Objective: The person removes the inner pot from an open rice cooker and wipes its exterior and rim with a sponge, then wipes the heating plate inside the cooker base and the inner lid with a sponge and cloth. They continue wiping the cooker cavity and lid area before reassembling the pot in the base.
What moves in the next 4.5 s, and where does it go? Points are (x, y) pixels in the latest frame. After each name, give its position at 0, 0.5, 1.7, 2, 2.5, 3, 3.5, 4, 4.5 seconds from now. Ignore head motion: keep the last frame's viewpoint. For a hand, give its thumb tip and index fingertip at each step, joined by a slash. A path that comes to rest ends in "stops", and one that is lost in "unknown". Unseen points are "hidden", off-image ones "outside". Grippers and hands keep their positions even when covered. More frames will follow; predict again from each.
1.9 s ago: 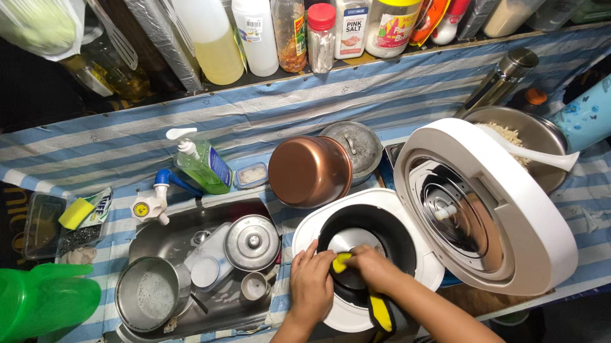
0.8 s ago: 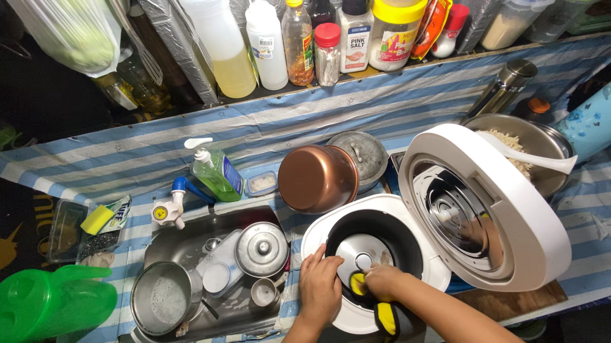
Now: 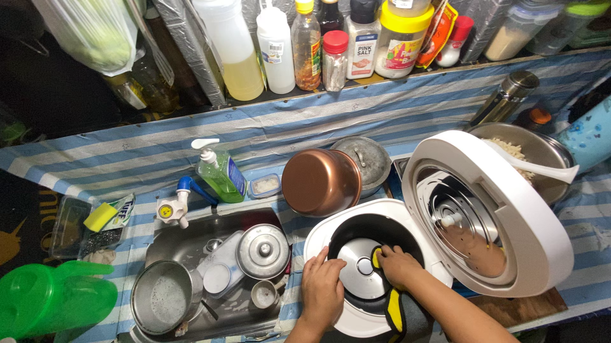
gray and yellow cleaning cloth: (399, 305) (400, 308) (397, 310) (395, 311) (390, 319) (382, 323) stops
right hand: (389, 268)/(379, 253) (391, 277)/(377, 254) (392, 279)/(376, 256) (389, 282)/(376, 256) (381, 305)/(376, 281) (367, 299)/(352, 271) (363, 288)/(350, 270) stops

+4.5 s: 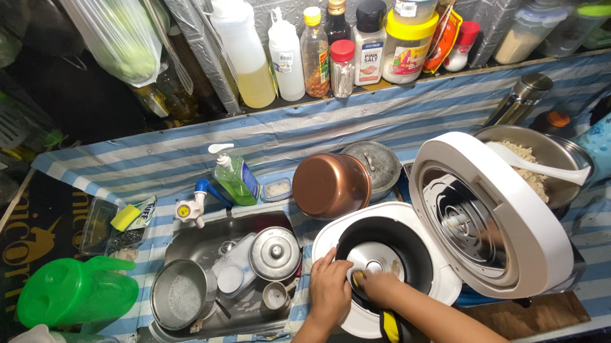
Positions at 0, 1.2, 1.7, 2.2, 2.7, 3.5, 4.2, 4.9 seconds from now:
gray and yellow cleaning cloth: (390, 321) (398, 306) (394, 309) (397, 309) (400, 314) (401, 305) (406, 305) (395, 298)
left hand: (343, 279)/(350, 265) (343, 279)/(352, 266) (343, 281)/(352, 267) (345, 281)/(352, 268) (344, 279)/(353, 267) (342, 280)/(351, 266) (342, 280)/(352, 266) (376, 282)/(378, 280)
right hand: (372, 293)/(357, 276) (387, 263)/(376, 243) (375, 260)/(374, 246) (381, 257)/(380, 246) (405, 282)/(401, 264) (394, 265)/(395, 250) (389, 279)/(376, 275) (411, 291)/(404, 279)

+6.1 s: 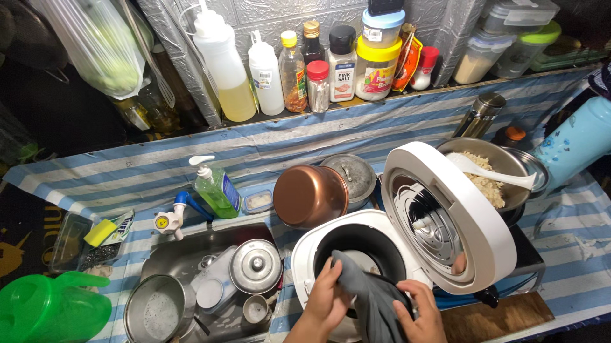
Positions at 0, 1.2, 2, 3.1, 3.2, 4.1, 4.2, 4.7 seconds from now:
gray and yellow cleaning cloth: (374, 301) (385, 299) (386, 308) (385, 322) (378, 329) (352, 327) (349, 327) (352, 317)
left hand: (336, 263)/(345, 258) (379, 245)/(376, 236) (371, 235)/(393, 237) (407, 276)/(408, 276) (404, 293)/(395, 299) (377, 315)/(381, 302) (373, 312)/(375, 280) (359, 287)/(372, 260)
right hand: (398, 303)/(402, 287) (411, 286)/(402, 270) (416, 289)/(408, 274) (419, 290)/(415, 275) (418, 290)/(415, 275) (416, 287)/(406, 275) stops

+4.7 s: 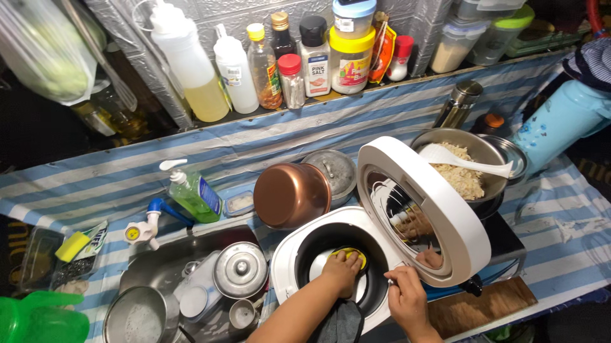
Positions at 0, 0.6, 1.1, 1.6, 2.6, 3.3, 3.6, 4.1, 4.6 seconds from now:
gray and yellow cleaning cloth: (342, 315) (342, 313) (343, 318) (345, 315) (347, 307) (342, 317) (329, 323) (334, 324) (334, 326)
left hand: (348, 285)/(360, 257) (345, 281)/(351, 249) (351, 304)/(371, 286) (357, 296)/(366, 273) (351, 291)/(365, 267) (353, 304)/(366, 297) (343, 311)/(336, 309) (353, 264)/(350, 263) (348, 290)/(364, 273)

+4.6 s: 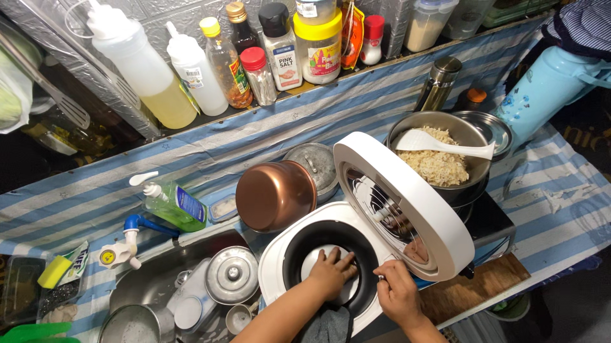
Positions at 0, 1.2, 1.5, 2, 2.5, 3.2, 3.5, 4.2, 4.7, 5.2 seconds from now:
left hand: (339, 285)/(355, 266) (342, 275)/(347, 264) (340, 298)/(355, 289) (343, 277)/(348, 268) (341, 270)/(352, 255) (340, 282)/(339, 276) (339, 281)/(338, 274) (341, 285)/(351, 281) (338, 259)/(338, 247) (347, 276)/(360, 259)

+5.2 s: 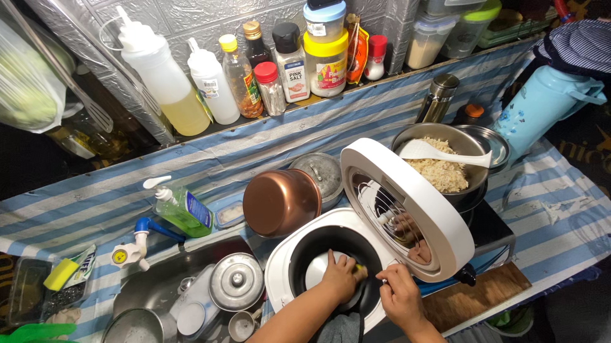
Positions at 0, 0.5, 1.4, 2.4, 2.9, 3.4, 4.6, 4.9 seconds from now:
gray and yellow cleaning cloth: (341, 325) (350, 320) (366, 312) (352, 316) (362, 317) (351, 309) (348, 331) (308, 324)
left hand: (351, 283)/(364, 267) (368, 273)/(364, 251) (358, 243)/(371, 243) (371, 261)/(366, 277) (351, 284)/(356, 280) (325, 299)/(329, 282) (331, 328)/(343, 312) (290, 292)/(278, 269)
right hand: (388, 283)/(382, 276) (388, 283)/(381, 276) (389, 283)/(383, 277) (393, 283)/(386, 277) (389, 285)/(383, 279) (355, 309)/(357, 303) (329, 285)/(324, 275) (379, 293)/(379, 285)

